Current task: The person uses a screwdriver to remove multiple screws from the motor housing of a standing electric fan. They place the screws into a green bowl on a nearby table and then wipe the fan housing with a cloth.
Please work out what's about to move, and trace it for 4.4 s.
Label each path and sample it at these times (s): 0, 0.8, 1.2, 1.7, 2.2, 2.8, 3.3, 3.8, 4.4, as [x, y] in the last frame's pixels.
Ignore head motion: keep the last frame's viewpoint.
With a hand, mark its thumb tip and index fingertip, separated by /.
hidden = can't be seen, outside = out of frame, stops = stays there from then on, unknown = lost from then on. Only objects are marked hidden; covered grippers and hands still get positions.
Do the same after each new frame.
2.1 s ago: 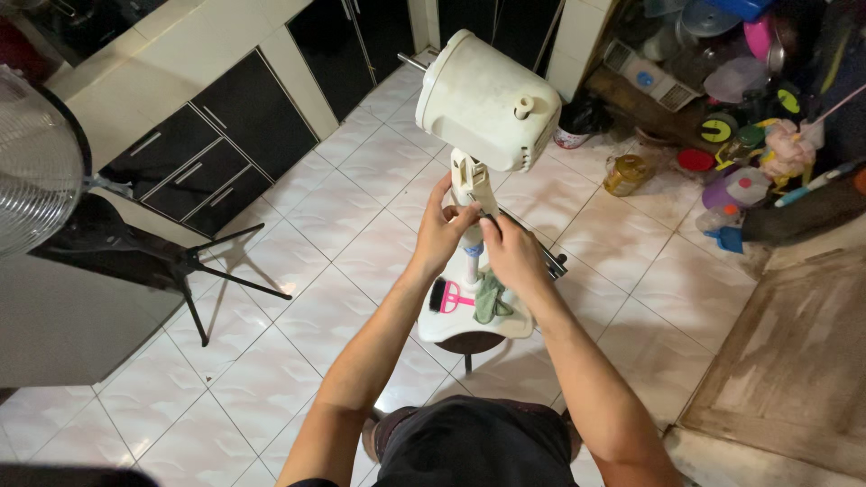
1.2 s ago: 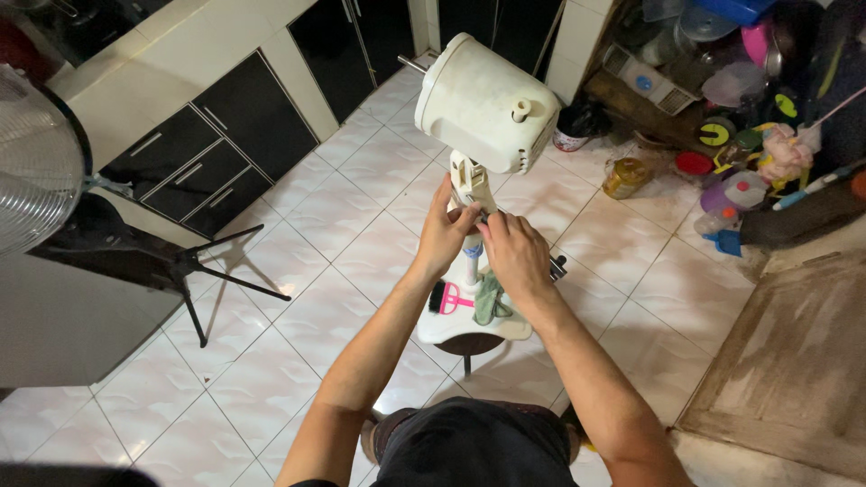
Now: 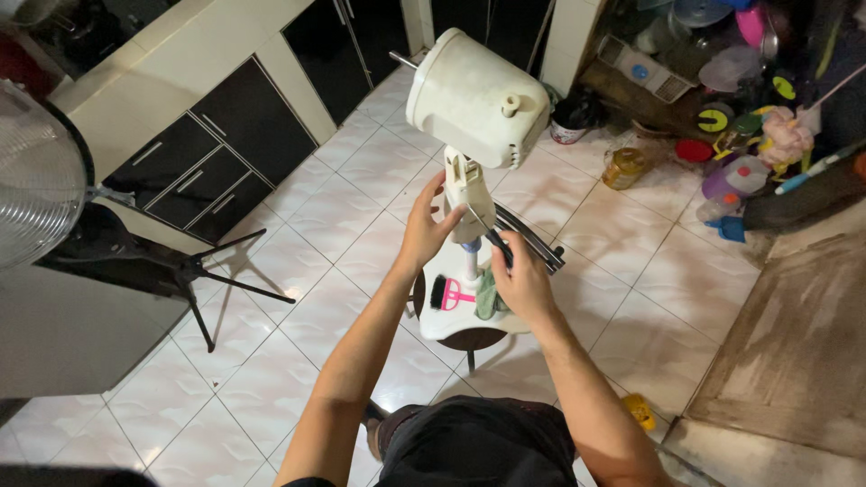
black-handled screwdriver: [495, 239] [484, 221] [490, 209] [493, 209] [495, 207] [488, 208] [480, 199] stops
white standing fan body: [465, 170] [463, 171] [466, 166] [461, 163] [461, 167] [457, 166] [455, 166] stops
right hand: [494, 251]/[500, 238] [480, 222]/[488, 211] [490, 232]/[497, 215] [509, 226]/[469, 215] [491, 208]/[504, 210] [479, 217]/[499, 213] [470, 201]/[482, 203] [475, 204]/[475, 195] [481, 209]/[478, 200]

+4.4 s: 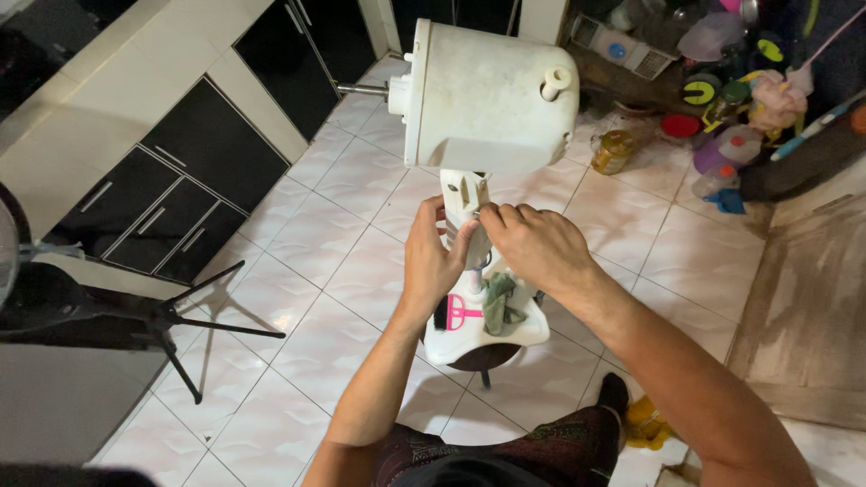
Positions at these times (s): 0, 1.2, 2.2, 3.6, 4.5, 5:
black-handled screwdriver: [498, 221] [492, 259] [553, 325] outside outside outside
white standing fan body: [465, 187] [439, 204] stops
small metal screw: hidden [467, 247] [430, 356] hidden outside hidden
left hand: [478, 222]/[451, 197] [453, 240]/[462, 241] [432, 370]/[435, 364] outside outside outside
right hand: [504, 230]/[501, 220] [484, 265]/[493, 259] [528, 306]/[526, 323] outside outside outside

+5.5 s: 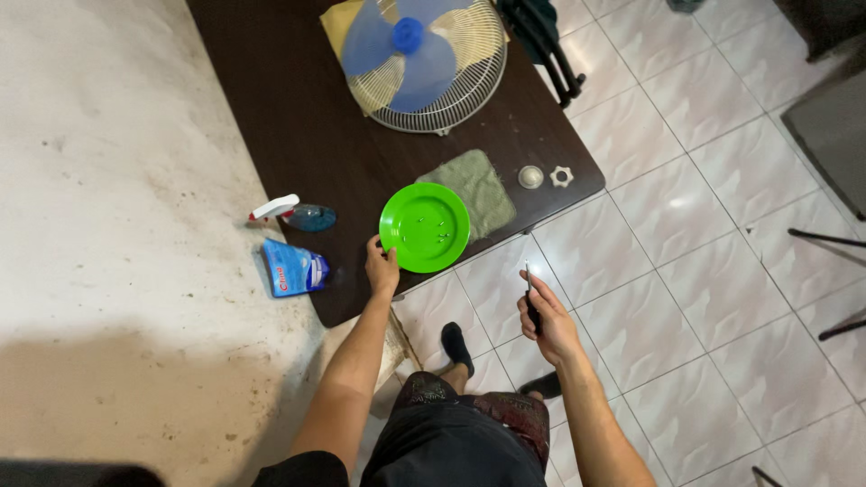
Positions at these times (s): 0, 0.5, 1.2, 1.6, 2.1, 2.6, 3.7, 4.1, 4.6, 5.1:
black-handled screwdriver: [532, 303] [638, 387] outside outside outside outside outside outside outside outside
left hand: [394, 247]/[380, 234] [537, 296]/[543, 267] outside outside outside outside outside outside outside outside
right hand: [533, 291]/[522, 274] [641, 387]/[638, 372] outside outside outside outside outside outside outside outside

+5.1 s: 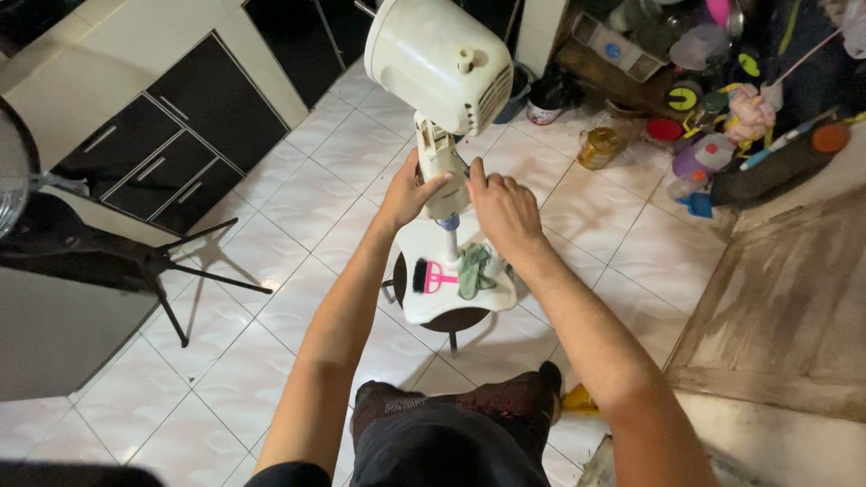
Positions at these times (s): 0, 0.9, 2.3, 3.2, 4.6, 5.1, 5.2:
left hand: [449, 178]/[436, 148] [453, 178]/[440, 151] [448, 183]/[436, 150] [436, 169]/[429, 128] [435, 178]/[431, 159] [448, 197]/[423, 154] [449, 195]/[420, 159]
right hand: [473, 174]/[479, 175] [468, 172]/[456, 190] [461, 199]/[471, 182] [468, 194]/[467, 197] [470, 183]/[477, 181] [462, 188]/[477, 186] [457, 193]/[472, 191]

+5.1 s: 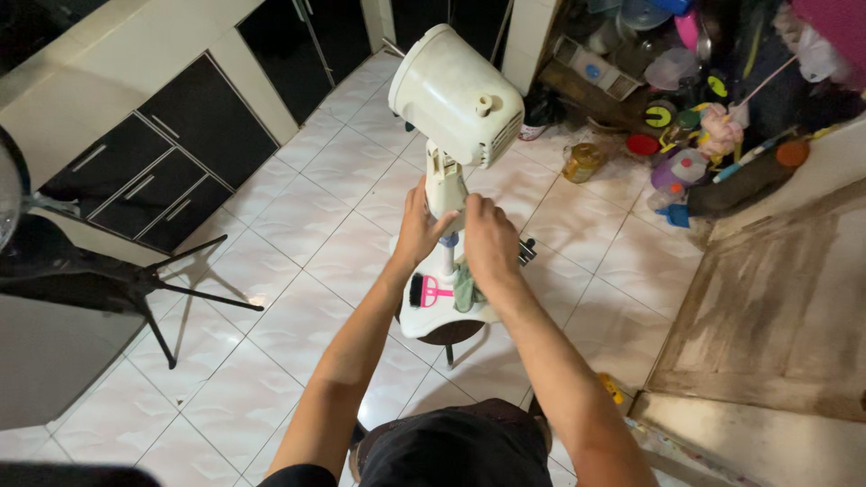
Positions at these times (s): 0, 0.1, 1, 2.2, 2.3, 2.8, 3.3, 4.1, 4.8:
black-handled screwdriver: [478, 210] [471, 211] [453, 213] [448, 220] [447, 223] [446, 214] [445, 218] [435, 221] [448, 219]
white standing fan body: [447, 173] [442, 175] [454, 181] [453, 186] [452, 189] [455, 195] [450, 191] [452, 193] [452, 198]
left hand: [452, 216]/[427, 176] [452, 215]/[424, 181] [449, 211]/[444, 176] [445, 234]/[443, 237] [442, 230]/[447, 234] [450, 225]/[439, 227] [453, 230]/[434, 228] [425, 228]/[421, 238] [457, 236]/[443, 235]
right hand: [467, 208]/[480, 206] [462, 213]/[476, 211] [449, 210]/[439, 218] [452, 193]/[443, 184] [451, 194]/[441, 183] [462, 199]/[449, 190] [461, 200]/[445, 191] [463, 199]/[439, 179] [462, 204]/[440, 184]

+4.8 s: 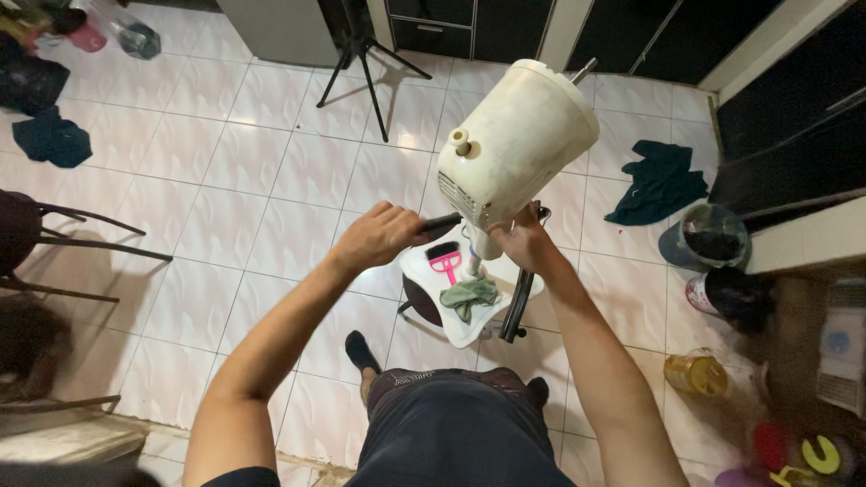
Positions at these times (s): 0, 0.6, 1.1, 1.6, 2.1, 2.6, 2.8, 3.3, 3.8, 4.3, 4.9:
black-handled screwdriver: [437, 223] [458, 226] [451, 222] [458, 216] [459, 219] [456, 225] [459, 216] [466, 224] [469, 227] [472, 214] [477, 211]
white standing fan body: [490, 219] [500, 213] [501, 210] [506, 206] [506, 201] [506, 202] [505, 201] [507, 205] [512, 204] stops
left hand: [424, 240]/[420, 226] [439, 248]/[441, 232] [424, 207]/[437, 222] [432, 211]/[435, 225] [440, 234]/[432, 228] [446, 241]/[434, 230] [440, 224]/[431, 223] [447, 245]/[446, 235] [462, 232]/[449, 229] [464, 223]/[451, 220] [494, 215]/[476, 217]
right hand: [492, 232]/[495, 200] [493, 223]/[515, 194] [497, 221]/[525, 188] [499, 219]/[530, 186] [497, 218]/[533, 183] [499, 219]/[533, 183] [498, 219]/[534, 184] [502, 219]/[528, 188] [508, 217]/[535, 184] stops

